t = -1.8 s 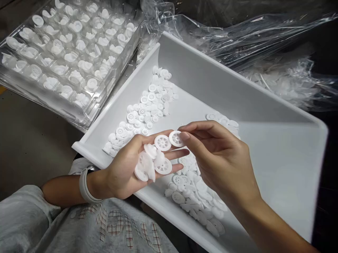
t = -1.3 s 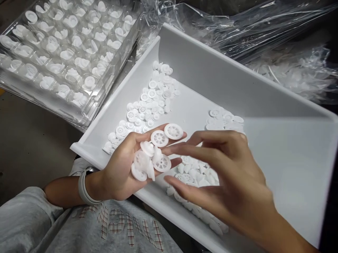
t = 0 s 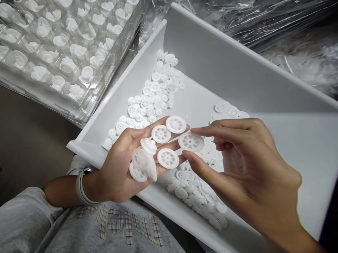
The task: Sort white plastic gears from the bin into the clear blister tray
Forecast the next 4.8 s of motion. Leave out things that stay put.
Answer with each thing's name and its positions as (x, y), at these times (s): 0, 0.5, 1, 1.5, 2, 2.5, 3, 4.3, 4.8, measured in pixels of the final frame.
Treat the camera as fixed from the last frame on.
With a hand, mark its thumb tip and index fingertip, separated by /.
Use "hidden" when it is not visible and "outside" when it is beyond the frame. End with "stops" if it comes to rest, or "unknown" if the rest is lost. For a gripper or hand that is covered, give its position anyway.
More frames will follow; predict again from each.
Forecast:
handful of white plastic gears: (158, 148) (161, 148) (161, 148) (161, 148) (159, 147) (158, 147) (159, 148) hidden (153, 135)
left hand: (154, 124)/(180, 113) (152, 125)/(181, 115) (154, 124)/(181, 114) (153, 123)/(179, 113) (151, 123)/(178, 113) (156, 129)/(179, 113) (159, 136)/(178, 113) unknown
right hand: (188, 146)/(187, 133) (187, 152)/(191, 132) (186, 151)/(189, 132) (184, 149)/(186, 130) (183, 152)/(189, 131) (172, 166)/(187, 130) (169, 165)/(179, 142) (172, 162)/(179, 151) (176, 157)/(178, 139)

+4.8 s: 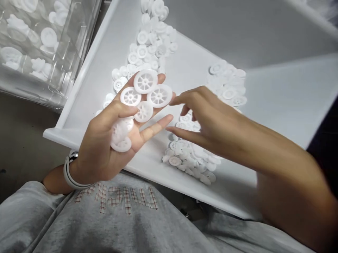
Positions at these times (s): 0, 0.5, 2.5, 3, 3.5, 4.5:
handful of white plastic gears: (139, 107) (144, 113) (152, 121) stops
left hand: (139, 108)/(146, 67) (142, 108)/(156, 71) (156, 111)/(171, 87) (149, 103)/(165, 82) (145, 102)/(165, 78) (138, 95)/(166, 76)
right hand: (169, 127)/(169, 108) (180, 94)/(179, 93) (162, 152)/(155, 153) (166, 176)/(151, 179) unknown

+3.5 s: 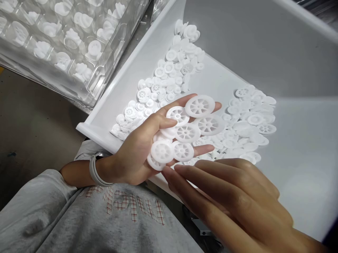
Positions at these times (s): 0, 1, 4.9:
handful of white plastic gears: (182, 131) (181, 131) (173, 121)
left hand: (182, 114)/(202, 95) (173, 107)/(201, 94) (159, 97)/(185, 88)

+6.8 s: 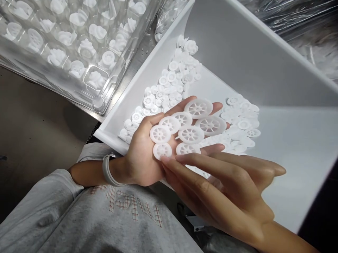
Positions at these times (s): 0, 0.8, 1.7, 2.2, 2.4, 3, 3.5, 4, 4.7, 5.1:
handful of white plastic gears: (184, 131) (181, 128) (176, 129) (194, 117) (195, 125) (246, 166) (247, 176) (276, 195) (268, 194) (258, 189)
left hand: (168, 111)/(204, 98) (172, 107)/(194, 91) (172, 109)/(189, 92) (167, 108)/(200, 101) (166, 110)/(203, 98) (168, 101)/(173, 112) (207, 107)/(204, 123) (227, 190)/(226, 170) (225, 191)/(233, 163) (222, 191)/(242, 177)
right hand: (175, 168)/(165, 160) (198, 183)/(195, 176) (162, 165)/(181, 144) (156, 149)/(153, 132) (156, 151)/(152, 138) (266, 145)/(255, 156) (258, 150)/(310, 143) (285, 164)/outside (287, 169)/outside (273, 165)/outside

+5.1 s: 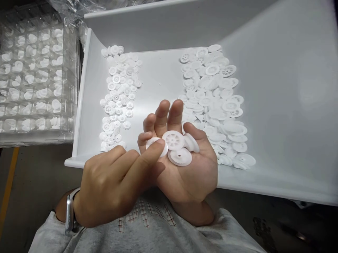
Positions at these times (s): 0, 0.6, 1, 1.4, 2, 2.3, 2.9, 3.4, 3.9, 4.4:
handful of white plastic gears: (174, 148) (173, 147) (175, 149) (174, 149) (167, 148) (168, 144) (168, 151) (165, 149) (173, 146) (175, 144)
left hand: (157, 163)/(160, 144) (157, 173)/(169, 169) (173, 172)/(176, 157) (175, 180)/(176, 159) (172, 170)/(165, 163) (169, 177)/(173, 172) (164, 175)/(172, 168) (155, 161)/(167, 152) (155, 142)/(165, 130) (160, 141)/(175, 136)
right hand: (184, 120)/(185, 103) (182, 119)/(179, 105) (186, 122)/(192, 108) (184, 123)/(193, 110) (180, 124)/(181, 115) (178, 117)/(178, 110) (176, 124)/(177, 113) (176, 126)/(175, 114) (198, 123)/(181, 104) (191, 121)/(172, 102)

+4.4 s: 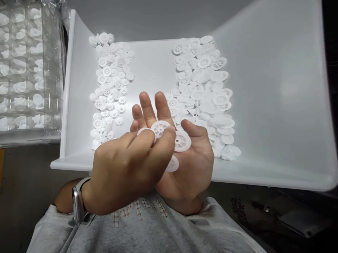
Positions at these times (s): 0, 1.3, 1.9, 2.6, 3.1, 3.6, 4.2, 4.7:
handful of white plastic gears: (168, 141) (167, 145) (166, 145) (165, 146) (163, 143) (170, 143) (168, 137) (160, 135)
left hand: (152, 138)/(168, 131) (138, 149)/(149, 136) (155, 173)/(172, 178) (143, 151)/(143, 135) (134, 135)/(121, 143) (158, 135)/(149, 133) (152, 131)/(144, 127) (159, 159)/(147, 161)
right hand: (184, 115)/(164, 94) (187, 117)/(169, 96) (191, 120)/(176, 96) (191, 122)/(175, 98) (187, 121)/(175, 97) (186, 119)/(168, 96) (192, 120)/(168, 92) (190, 118)/(167, 92)

